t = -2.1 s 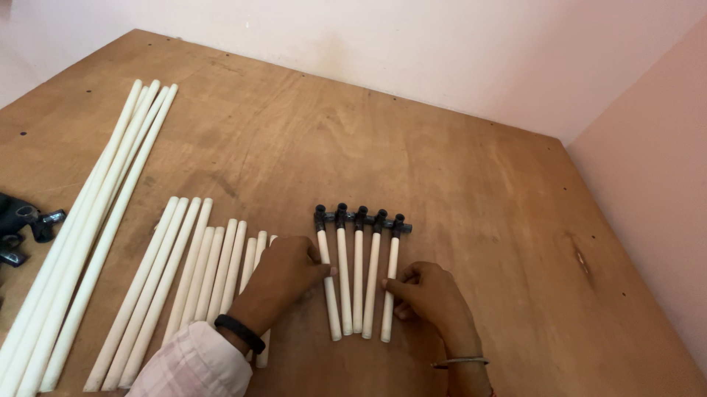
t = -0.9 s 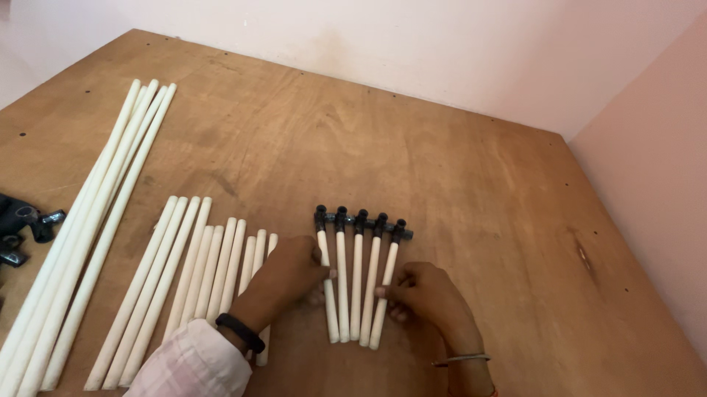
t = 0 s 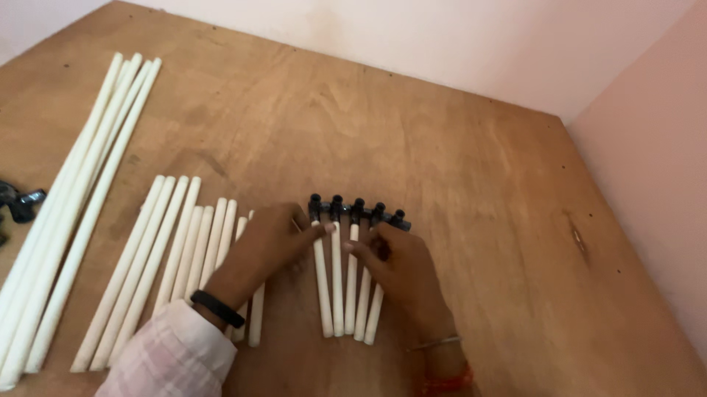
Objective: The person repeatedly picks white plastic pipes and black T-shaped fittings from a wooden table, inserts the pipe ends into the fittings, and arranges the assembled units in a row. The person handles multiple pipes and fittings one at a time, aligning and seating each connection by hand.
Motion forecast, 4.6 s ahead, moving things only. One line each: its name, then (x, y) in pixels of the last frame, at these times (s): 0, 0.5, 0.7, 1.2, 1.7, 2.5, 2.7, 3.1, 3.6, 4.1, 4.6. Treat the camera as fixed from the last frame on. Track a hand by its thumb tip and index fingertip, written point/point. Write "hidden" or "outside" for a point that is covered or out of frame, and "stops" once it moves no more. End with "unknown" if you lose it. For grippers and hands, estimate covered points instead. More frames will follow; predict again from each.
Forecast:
short white pipe: (260, 292) (260, 292) (260, 292) (260, 292) (231, 288) (241, 290) (260, 276) (337, 228) (340, 222) (327, 264) (325, 280)
black plastic pipe fitting: (27, 204) (27, 204) (23, 203) (14, 200) (1, 207) outside (91, 165) (282, 171) (295, 178) (302, 172) (306, 180)
left hand: (333, 225)/(303, 232) (220, 184)/(207, 178) (128, 184)/(108, 179) (22, 203)/outside outside outside (106, 186)/(88, 153) (298, 180)/(273, 157) (303, 190)/(294, 166) (304, 185)/(297, 160) (316, 200)/(299, 155)
right hand: (348, 246)/(370, 256) (317, 271)/(329, 247) (314, 269)/(324, 245) (236, 349)/(240, 286) (229, 367)/(240, 299) (239, 363)/(234, 337) (247, 330)/(245, 303) (352, 238)/(344, 239) (356, 238)/(344, 216) (325, 281)/(322, 256) (319, 298)/(319, 258)

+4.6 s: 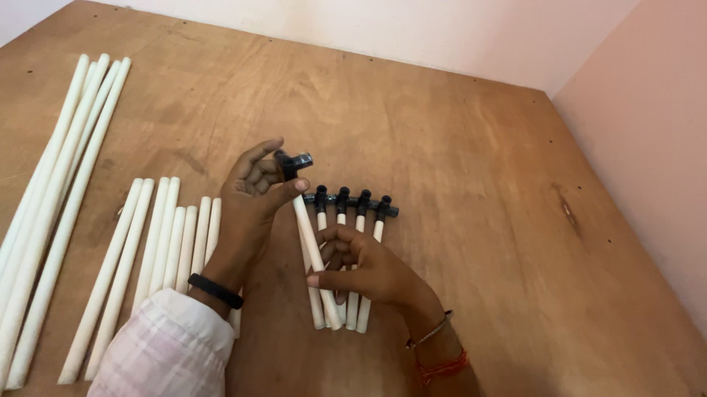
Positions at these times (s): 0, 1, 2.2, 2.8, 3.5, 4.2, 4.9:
short white pipe: (316, 260) (317, 256) (318, 262) (319, 265) (344, 266) (402, 254) (391, 273)
black plastic pipe fitting: (292, 164) (290, 156) (310, 169) (314, 172) (329, 179) (377, 184) (404, 209)
left hand: (303, 184)/(283, 140) (289, 168)/(290, 148) (298, 176)/(308, 160) (303, 181)/(313, 165) (315, 184)/(323, 168) (304, 189)/(295, 174) (309, 199)/(283, 195)
right hand: (312, 280)/(310, 243) (310, 275)/(306, 243) (310, 273)/(312, 245) (309, 268)/(309, 245) (332, 250)/(333, 238) (385, 245)/(392, 239) (377, 263)/(400, 262)

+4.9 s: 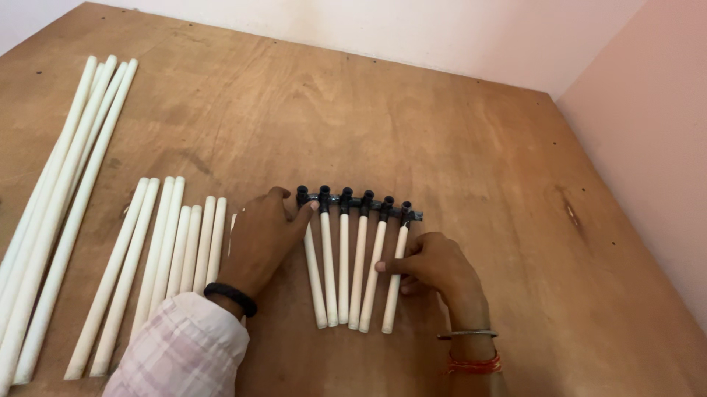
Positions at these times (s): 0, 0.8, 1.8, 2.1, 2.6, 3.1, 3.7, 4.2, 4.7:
white pipe with black fitting: (344, 256) (344, 256) (344, 256) (344, 256) (344, 256) (358, 256) (358, 258) (356, 259) (350, 256)
left hand: (313, 205)/(287, 200) (320, 208)/(293, 221) (317, 208)/(290, 221) (318, 209)/(290, 224) (317, 208)/(291, 217) (322, 208)/(297, 212) (317, 227)/(302, 224) (318, 229)/(302, 232) (314, 232)/(298, 234)
right hand: (382, 268)/(405, 267) (380, 268)/(405, 252) (379, 267)/(403, 250) (377, 267)/(403, 249) (378, 268)/(404, 247) (389, 256)/(406, 256) (391, 258)/(404, 250) stops

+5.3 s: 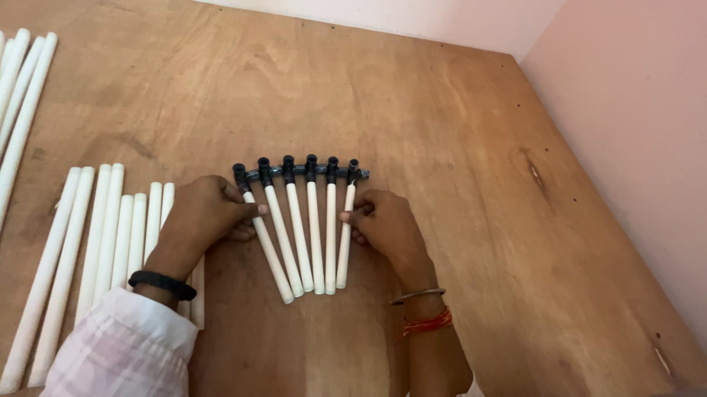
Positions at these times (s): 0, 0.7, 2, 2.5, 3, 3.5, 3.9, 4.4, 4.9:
white pipe with black fitting: (298, 224) (274, 214) stops
white pipe with black fitting: (315, 225) (287, 195) stops
white pipe with black fitting: (331, 226) (316, 196) stops
short white pipe: (346, 236) (325, 202) stops
black plastic pipe fitting: hidden hidden hidden outside outside outside outside (222, 212) (275, 209)
left hand: (262, 208)/(245, 216) (237, 166)/(222, 192) outside outside outside outside outside (219, 208)/(210, 189) (210, 199)/(189, 188)
right hand: (343, 215)/(352, 214) (328, 191)/(342, 195) (249, 232)/(269, 233) (245, 240)/(266, 239) (244, 243)/(264, 239) (240, 242)/(264, 241) (236, 241)/(259, 240) (242, 252)/(243, 188) (269, 229)/(272, 202)

